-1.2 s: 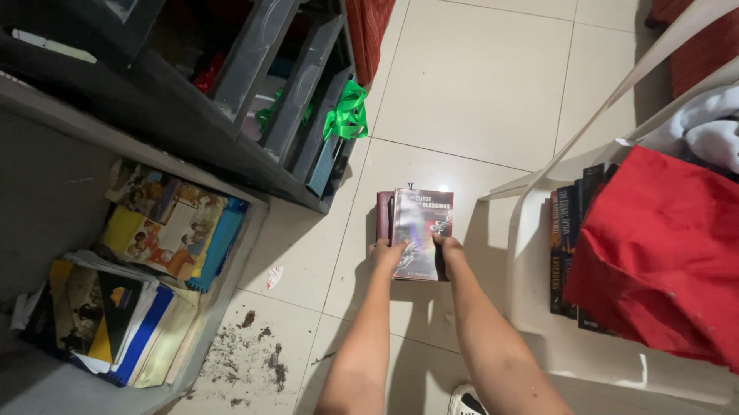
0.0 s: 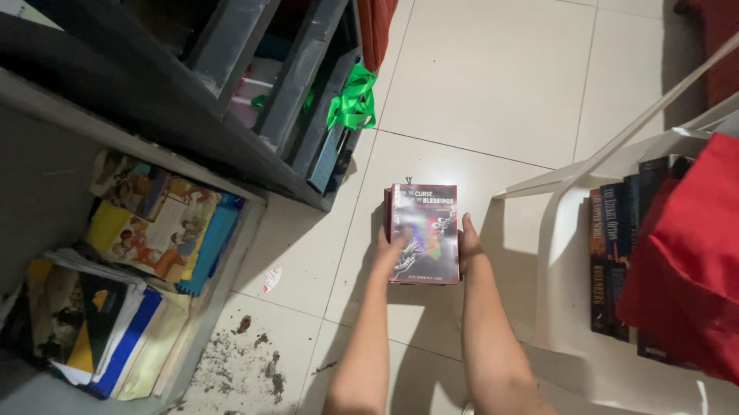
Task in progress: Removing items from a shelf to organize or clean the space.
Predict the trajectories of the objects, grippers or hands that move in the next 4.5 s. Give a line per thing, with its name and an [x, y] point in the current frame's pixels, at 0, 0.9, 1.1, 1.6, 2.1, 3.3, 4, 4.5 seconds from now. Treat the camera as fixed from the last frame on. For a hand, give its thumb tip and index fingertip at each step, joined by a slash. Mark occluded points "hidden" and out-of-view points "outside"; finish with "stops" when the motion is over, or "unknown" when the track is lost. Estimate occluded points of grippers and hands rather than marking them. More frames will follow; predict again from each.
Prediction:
stack of books with dark red 'Break the Curse' cover on top: [425, 234] [440, 249] [442, 260] [532, 215] outside outside stops
red cloth: [689, 259] [689, 259] [689, 259] [689, 259] [704, 262] [536, 226] [451, 221] [455, 234]
left hand: [400, 227]/[383, 226] [429, 249]/[400, 241] [426, 261]/[399, 247] [515, 229]/[478, 187] outside/[649, 234] [482, 247]/[450, 218] [419, 250]/[378, 233] [409, 256]/[382, 249]
right hand: [462, 214]/[434, 227] [458, 237]/[445, 244] [458, 250]/[447, 254] [720, 215]/[734, 200] outside [653, 247]/[661, 199] [458, 225]/[467, 208] [455, 239]/[467, 226]

